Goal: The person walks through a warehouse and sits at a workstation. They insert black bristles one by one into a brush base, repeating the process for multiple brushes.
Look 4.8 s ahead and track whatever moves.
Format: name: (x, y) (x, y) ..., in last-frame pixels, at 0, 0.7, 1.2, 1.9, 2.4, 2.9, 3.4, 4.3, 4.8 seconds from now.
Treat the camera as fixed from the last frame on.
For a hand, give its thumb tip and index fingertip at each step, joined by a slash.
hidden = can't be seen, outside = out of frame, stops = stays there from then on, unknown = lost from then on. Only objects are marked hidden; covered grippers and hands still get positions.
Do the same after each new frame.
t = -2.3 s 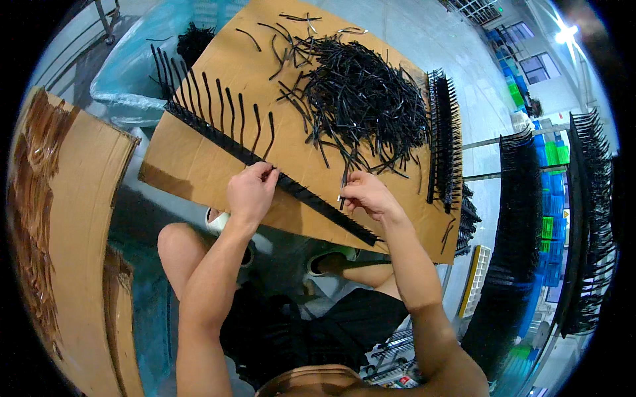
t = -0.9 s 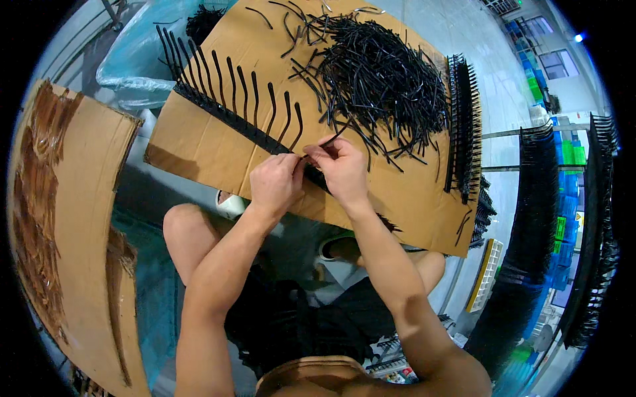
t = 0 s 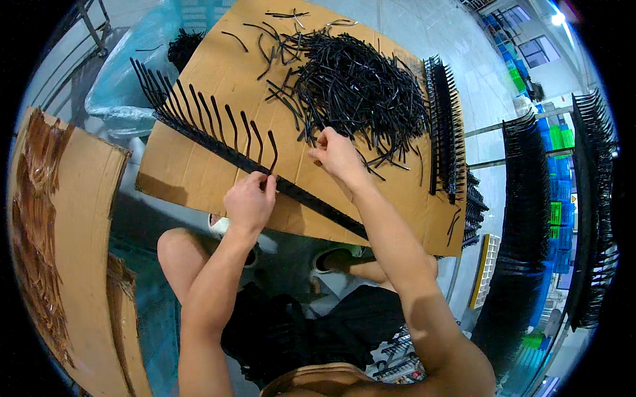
long black pronged base strip: (248, 167) (253, 169) (251, 170) (244, 172) (248, 171) (237, 164) stops
curved black plastic bristle: (274, 151) (275, 151) (266, 148) (261, 148) (266, 147) (262, 147) stops
curved black plastic bristle: hidden (312, 155) (282, 156) (276, 154) (281, 156) (278, 155) (279, 156) (276, 155) (273, 156)
curved black plastic bristle: hidden hidden hidden (312, 171) (313, 162) (311, 160) (305, 158) (289, 156) (287, 158)
curved black plastic bristle: hidden hidden hidden hidden hidden (302, 152) (319, 159) (326, 167) (325, 170)
left hand: (274, 178)/(268, 178) (280, 184)/(278, 181) (283, 187)/(276, 187) (282, 188)/(276, 187) (284, 187)/(278, 187) (283, 188)/(278, 190) (283, 189)/(278, 192) (293, 197)/(286, 195) (293, 195)/(288, 196)
right hand: (312, 154)/(320, 144) (293, 173)/(292, 170) (341, 153)/(344, 144) (328, 160)/(327, 156) (307, 155)/(308, 155) (294, 180)/(289, 173) (297, 179)/(290, 172) (316, 174)/(311, 170) (309, 177)/(311, 179)

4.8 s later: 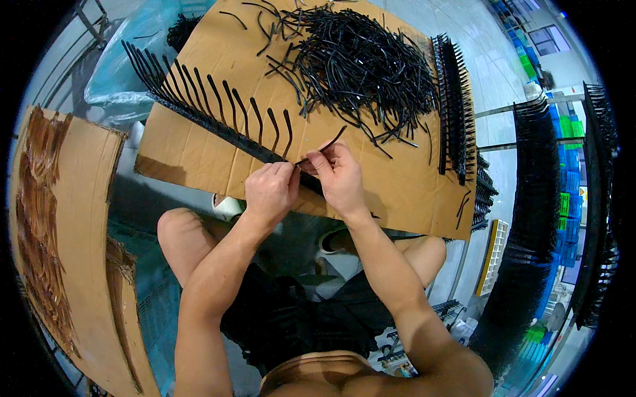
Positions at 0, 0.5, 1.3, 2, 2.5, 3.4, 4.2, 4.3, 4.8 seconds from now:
long black pronged base strip: (238, 141) (239, 142) (240, 143) (224, 134) (220, 129) (217, 129) (221, 131) stops
curved black plastic bristle: (275, 130) (273, 130) (244, 122) (229, 110) (240, 108) (240, 109) hidden hidden hidden
curved black plastic bristle: (290, 132) (285, 133) (257, 125) (243, 113) (254, 110) (252, 111) (251, 113) (252, 112) (247, 107)
curved black plastic bristle: (329, 144) (327, 141) (276, 138) (259, 123) (273, 122) (272, 122) (269, 123) (271, 123) (264, 118)
curved black plastic bristle: hidden hidden (358, 111) (353, 153) (317, 129) (287, 129) (284, 131) (285, 130) (279, 124)
curved black plastic bristle: hidden hidden hidden (355, 157) (335, 144) (327, 135) (328, 133) (325, 133) (290, 135)
left hand: (296, 170)/(291, 172) (294, 171)/(290, 171) (287, 167)/(280, 162) (275, 159)/(268, 155) (278, 159)/(274, 156) (290, 165)/(284, 161) (287, 166)/(283, 165) (286, 167)/(284, 163) (283, 160)/(275, 160)
right hand: (313, 151)/(315, 154) (304, 157)/(313, 156) (353, 128)/(355, 126) (350, 161)/(354, 160) (296, 145)/(297, 143) (295, 148)/(300, 149) (292, 151)/(297, 152) (292, 153)/(297, 152) (321, 100)/(324, 91)

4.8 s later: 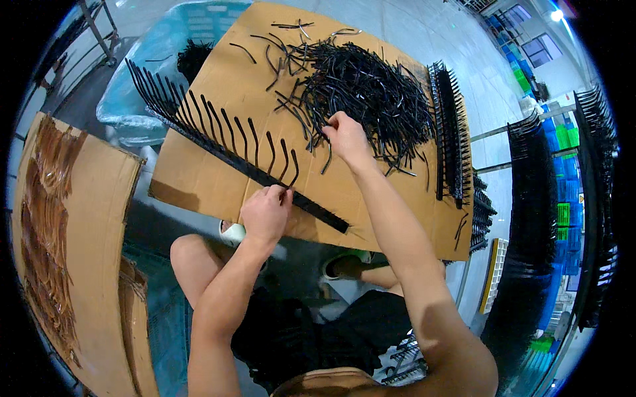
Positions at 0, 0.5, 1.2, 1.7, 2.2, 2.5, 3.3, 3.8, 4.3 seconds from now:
long black pronged base strip: (234, 161) (234, 162) (235, 164) (233, 165) (234, 164) (230, 163) (226, 160) (227, 159) (222, 156)
curved black plastic bristle: (329, 129) (310, 178) (331, 179) (325, 177) (308, 179) (306, 179) (302, 178) (300, 177) (284, 171)
curved black plastic bristle: hidden hidden (336, 171) (330, 179) (338, 182) (340, 181) (334, 177) (333, 177) (298, 179)
left hand: (290, 192)/(283, 192) (298, 198)/(291, 195) (296, 200)/(291, 196) (296, 201)/(292, 202) (302, 208)/(297, 207) (305, 208)/(300, 208) (305, 207)/(298, 210) (305, 209)/(301, 206) (294, 205)/(289, 204)
right hand: (324, 134)/(327, 126) (326, 182)/(331, 181) (326, 195)/(330, 188) (309, 192)/(307, 189) (319, 190)/(319, 185) (322, 189)/(325, 186) (316, 192)/(319, 190) (313, 194)/(316, 192) (338, 138)/(342, 136)

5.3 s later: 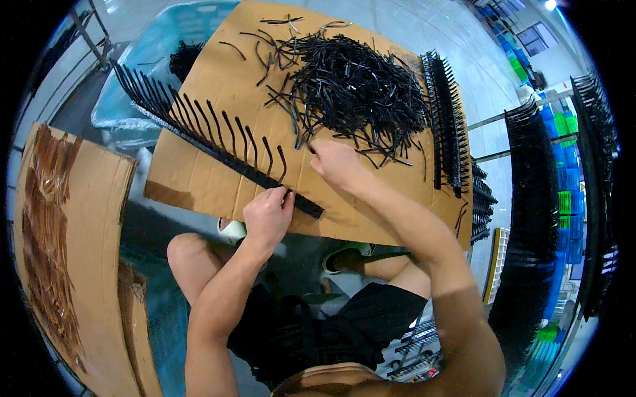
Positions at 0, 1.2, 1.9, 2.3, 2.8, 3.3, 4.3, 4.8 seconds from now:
curved black plastic bristle: (284, 164) (287, 162) (282, 161) (284, 162) (279, 161) (275, 163) (271, 160) (271, 158)
curved black plastic bristle: (311, 149) (302, 171) (299, 168) (300, 169) (295, 169) (290, 171) (288, 167) (287, 165)
curved black plastic bristle: hidden (338, 170) (313, 186) (318, 174) (313, 174) (309, 176) (306, 173) (306, 171)
curved black plastic bristle: hidden hidden (358, 152) (353, 141) (353, 190) (320, 184) stops
curved black plastic bristle: hidden hidden hidden hidden hidden hidden (343, 172) (350, 190)
curved black plastic bristle: hidden hidden hidden hidden hidden hidden (353, 177) (355, 192)
left hand: (291, 193)/(286, 190) (300, 202)/(293, 198) (301, 200)/(295, 199) (313, 207)/(308, 202) (310, 204)/(305, 206) (307, 206)/(304, 202) (314, 211)/(310, 207) (313, 210)/(310, 210)
right hand: (315, 158)/(317, 156) (316, 183)/(313, 178) (311, 192)/(309, 187) (341, 150)/(345, 151) (323, 200)/(323, 197) (313, 204)/(313, 195) (328, 193)/(326, 190) (329, 203)/(329, 199)

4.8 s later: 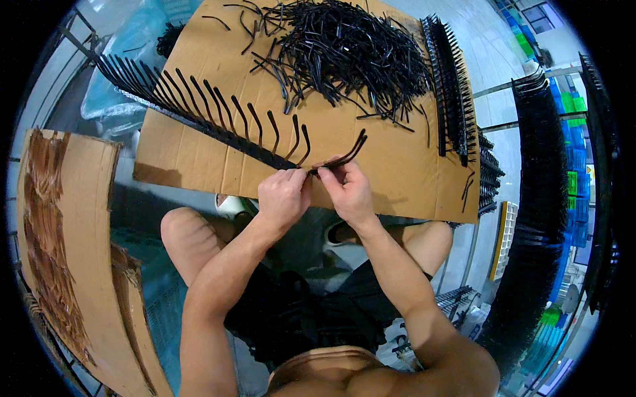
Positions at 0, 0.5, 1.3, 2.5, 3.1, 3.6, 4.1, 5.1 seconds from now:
long black pronged base strip: (197, 124) (201, 124) (450, 273) (587, 318) hidden hidden hidden hidden
long black pronged base strip: (438, 88) (438, 88) (438, 88) (438, 88) (438, 88) (443, 94) (384, 132) (310, 180)
curved black plastic bristle: (345, 155) (326, 155) hidden hidden hidden hidden hidden hidden
curved black plastic bristle: (351, 157) (361, 140) hidden hidden hidden hidden hidden hidden
left hand: (306, 179)/(303, 179) (313, 176)/(306, 175) (309, 200)/(315, 162) (567, 348)/(583, 324) (446, 240)/(449, 230) (341, 223)/(344, 226) (377, 124)/(389, 131) (191, 151)/(189, 145)
right hand: (322, 170)/(323, 166) (343, 159)/(343, 153) (495, 301)/(498, 287) (582, 309)/(581, 303) (577, 306)/(576, 300) (438, 145)/(438, 148) (427, 226)/(421, 228) (357, 132)/(360, 133)

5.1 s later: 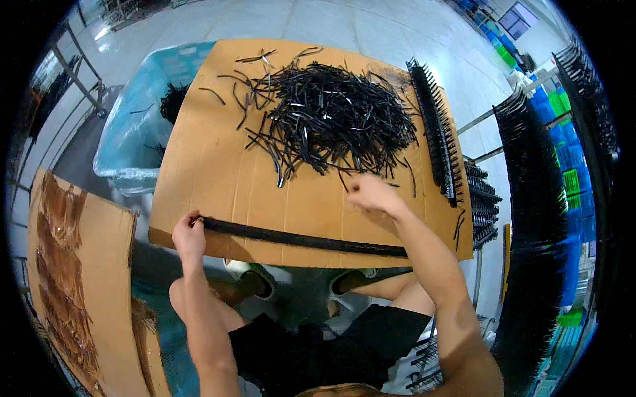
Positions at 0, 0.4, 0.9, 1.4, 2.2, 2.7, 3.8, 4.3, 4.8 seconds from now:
long black pronged base strip: (308, 241) (331, 242) (334, 245) (319, 241) (330, 246) (329, 247) (334, 239) stops
left hand: (199, 218)/(197, 212) (247, 226)/(243, 223) (262, 229)/(258, 228) (238, 224)/(233, 224) (256, 230)/(250, 228) (256, 230)/(249, 229) (250, 219)/(246, 220) (255, 224)/(248, 222) (263, 221)/(258, 222)
right hand: (347, 195)/(350, 194) (310, 149)/(301, 144) (282, 175)/(302, 164) (283, 184)/(281, 178) (301, 204)/(297, 198) (281, 209)/(282, 204) (253, 212)/(253, 204) (261, 210)/(261, 204) (263, 213)/(268, 204)

